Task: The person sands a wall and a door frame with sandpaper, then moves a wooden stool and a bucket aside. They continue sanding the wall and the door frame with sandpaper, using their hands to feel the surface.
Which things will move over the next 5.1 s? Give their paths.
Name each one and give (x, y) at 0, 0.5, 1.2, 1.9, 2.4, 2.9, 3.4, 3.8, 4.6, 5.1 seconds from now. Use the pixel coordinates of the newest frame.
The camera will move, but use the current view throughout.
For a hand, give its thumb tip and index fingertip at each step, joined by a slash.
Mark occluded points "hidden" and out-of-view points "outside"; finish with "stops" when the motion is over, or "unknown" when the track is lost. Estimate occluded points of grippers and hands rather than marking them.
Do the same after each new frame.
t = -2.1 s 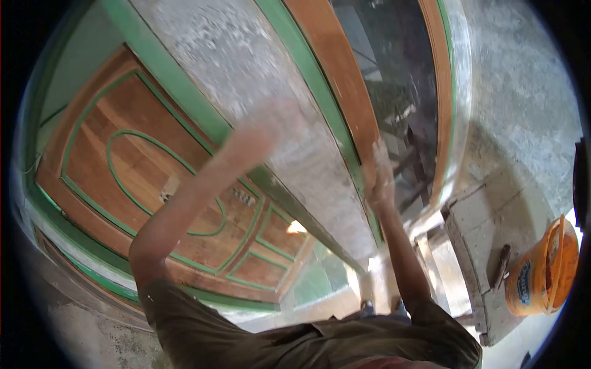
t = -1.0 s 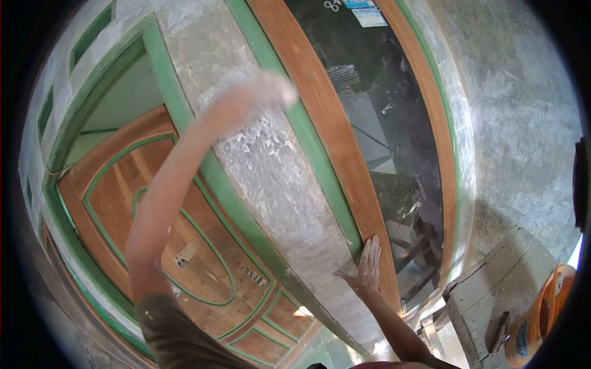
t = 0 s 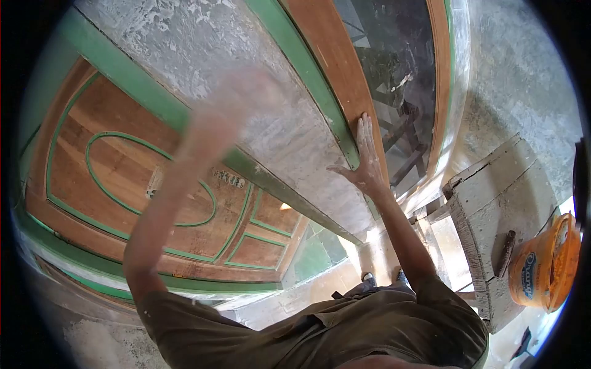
worn piece of sandpaper: (260, 89) (246, 69) (202, 58) hidden hidden (93, 9) outside (120, 0) (191, 64) (191, 61)
left hand: (244, 113)/(258, 104) (216, 96)/(231, 84) (200, 103)/(209, 96) (114, 77)/(91, 65) (109, 84)/(91, 71) (98, 80)/(87, 64) (107, 77)/(94, 60) (105, 81)/(94, 64) (129, 72)/(132, 47) (133, 69)/(138, 42)
right hand: (330, 168)/(363, 119) (348, 172)/(382, 126) (221, 129)/(196, 80) (133, 2)/outside (137, 9)/(122, 2) (129, 22)/(112, 14) outside (159, 9)/(129, 0) (220, 98)/(191, 87) (223, 100)/(196, 83)

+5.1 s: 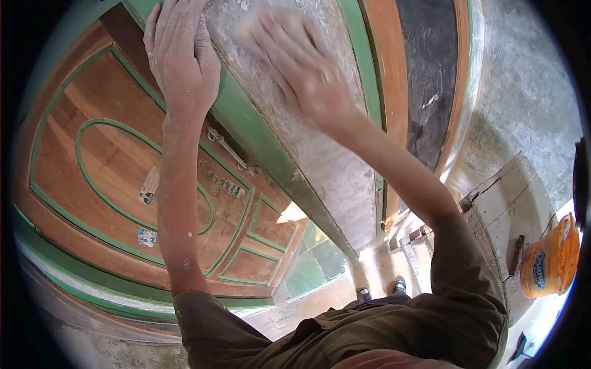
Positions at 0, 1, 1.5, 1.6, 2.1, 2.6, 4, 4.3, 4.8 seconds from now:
worn piece of sandpaper: (259, 30) (338, 156) (352, 200) (354, 194) (330, 192) (349, 183) (321, 194) (322, 193) (348, 159)
left hand: (198, 7)/outside (306, 101)/(326, 77) (311, 106)/(332, 81) (311, 106)/(332, 83) (306, 104)/(329, 84) (307, 103)/(332, 85) (294, 107)/(327, 90) (294, 107)/(324, 90) (295, 111)/(323, 93)
right hand: (285, 86)/(260, 57) (334, 187)/(337, 166) (341, 209)/(342, 195) (345, 206)/(347, 192) (335, 198)/(337, 184) (343, 198)/(345, 182) (335, 203)/(332, 185) (330, 208)/(325, 192) (352, 168)/(357, 150)

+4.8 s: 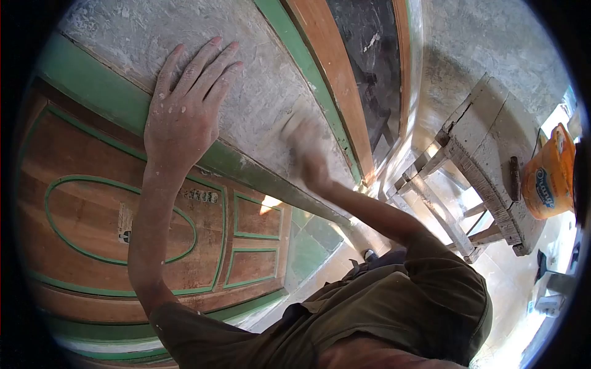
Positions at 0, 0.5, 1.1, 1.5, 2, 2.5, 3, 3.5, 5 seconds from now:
worn piece of sandpaper: (297, 127) (307, 140) (324, 170) (302, 181) (308, 181) (338, 166) (387, 160) (352, 95) (140, 45)
left hand: (212, 95)/(235, 65) (212, 96)/(238, 68) (209, 97)/(239, 69) (212, 98)/(243, 70) (211, 98)/(245, 68) (247, 109)/(279, 84) (326, 180)/(338, 159) (229, 48)/(236, 8) (96, 90)/(80, 59)
right hand: (305, 135)/(305, 115) (310, 171)/(295, 165) (324, 185)/(317, 172) (311, 191)/(303, 177) (314, 194)/(308, 179) (341, 179)/(337, 164) (400, 182)/(395, 173) (361, 117)/(352, 104) (194, 51)/(160, 37)

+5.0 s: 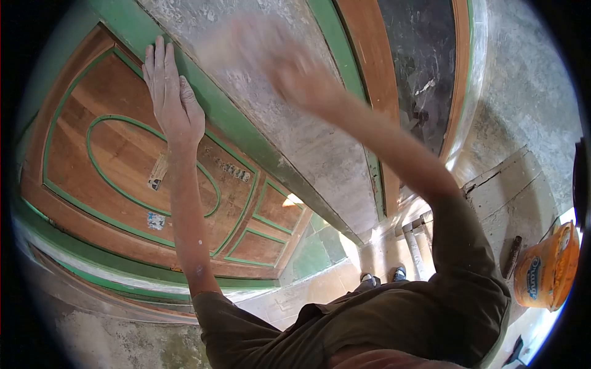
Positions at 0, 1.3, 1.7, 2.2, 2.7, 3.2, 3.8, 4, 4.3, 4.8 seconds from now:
worn piece of sandpaper: (222, 48) (111, 7) hidden hidden (190, 53) (245, 134) (298, 77) (318, 101) (340, 130) (385, 158)
left hand: (177, 73)/(166, 43) (152, 83)/(143, 54) (143, 93)/(144, 65) (115, 107)/(129, 98) (120, 83)/(129, 66) (124, 83)/(119, 60) (168, 55)/(174, 29) (167, 55)/(170, 29) (168, 56)/(171, 29) (319, 140)/(326, 103)
right hand: (265, 66)/(240, 48) outside unknown

